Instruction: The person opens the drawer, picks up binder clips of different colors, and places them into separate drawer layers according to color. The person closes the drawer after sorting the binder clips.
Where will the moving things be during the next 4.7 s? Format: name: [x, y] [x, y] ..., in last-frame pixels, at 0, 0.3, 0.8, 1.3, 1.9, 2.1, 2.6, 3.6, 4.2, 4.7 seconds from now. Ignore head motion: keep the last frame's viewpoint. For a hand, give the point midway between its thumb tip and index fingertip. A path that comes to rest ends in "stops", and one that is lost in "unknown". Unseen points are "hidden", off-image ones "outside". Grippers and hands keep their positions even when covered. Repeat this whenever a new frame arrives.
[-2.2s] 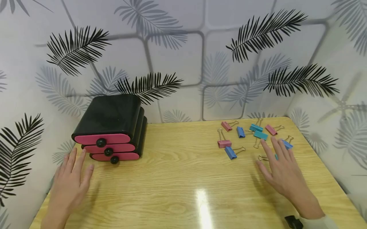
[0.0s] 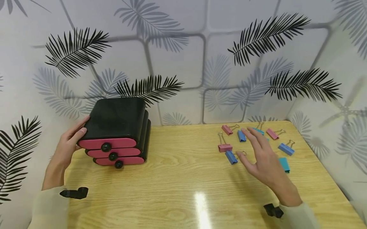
black mini drawer cabinet with pink drawers: [115, 130] [123, 130] [137, 130] [154, 129] [168, 129] [174, 128] [185, 128] [189, 127] stops
pink drawer with black knob: [108, 141] [117, 141] [133, 141] [151, 140] [167, 139] [173, 139] [185, 137] [189, 137] stops
left hand: [96, 123] [103, 123] [118, 123] [135, 122] [150, 121] [155, 121] [167, 119] [168, 119] [169, 119] [172, 119]
right hand: [236, 139] [234, 138] [226, 139] [215, 141] [207, 142] [206, 142] [202, 142] [191, 143] stops

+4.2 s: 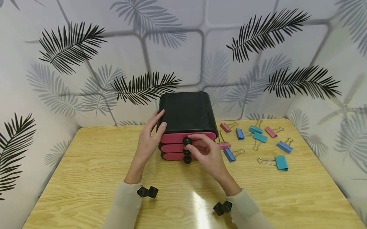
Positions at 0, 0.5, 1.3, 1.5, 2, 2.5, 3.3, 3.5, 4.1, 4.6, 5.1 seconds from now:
pink drawer with black knob: [188, 135] [188, 135] [188, 140] [188, 141] [188, 144] [189, 146] [188, 150] stops
right hand: [189, 140] [189, 141] [190, 144] [190, 147] [191, 152] [191, 156] [190, 166] [191, 168] [192, 169] stops

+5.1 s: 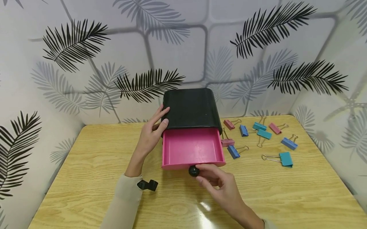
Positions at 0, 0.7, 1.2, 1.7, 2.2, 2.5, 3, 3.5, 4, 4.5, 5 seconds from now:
right hand: [197, 168] [218, 162] [229, 148] [232, 134] [237, 120] [238, 118] [232, 123] [228, 128] [225, 133] [224, 137] [223, 140]

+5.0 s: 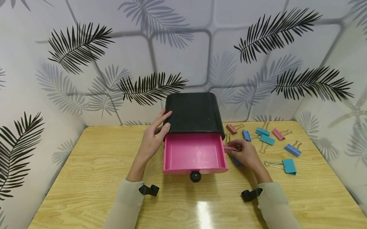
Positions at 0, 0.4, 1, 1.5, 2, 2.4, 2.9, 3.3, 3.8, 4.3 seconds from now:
pink binder clip: [230, 148] [230, 149] [231, 144] [237, 142] [240, 138] [242, 137] [240, 136] [239, 135] [235, 139] [227, 144]
right hand: [226, 145] [225, 146] [227, 141] [233, 139] [236, 136] [238, 135] [237, 135] [238, 135] [235, 139] [229, 144]

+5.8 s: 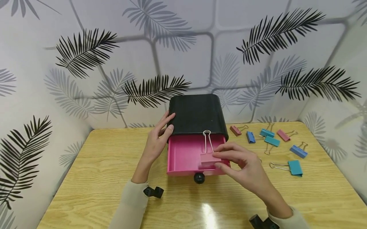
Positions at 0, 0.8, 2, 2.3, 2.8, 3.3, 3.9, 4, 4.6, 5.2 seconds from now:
pink binder clip: [210, 158] [197, 161] [184, 163] [183, 163] [182, 164] stops
right hand: [213, 156] [201, 158] [188, 158] [188, 158] [188, 160] [190, 160] [189, 161] [189, 160] [199, 152] [217, 148]

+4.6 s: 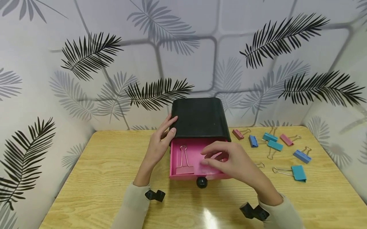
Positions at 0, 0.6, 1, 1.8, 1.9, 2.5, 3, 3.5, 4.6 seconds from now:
right hand: [202, 156] [219, 152] [231, 146] [247, 134] [246, 134] [244, 135] [241, 132] [238, 131] [235, 132]

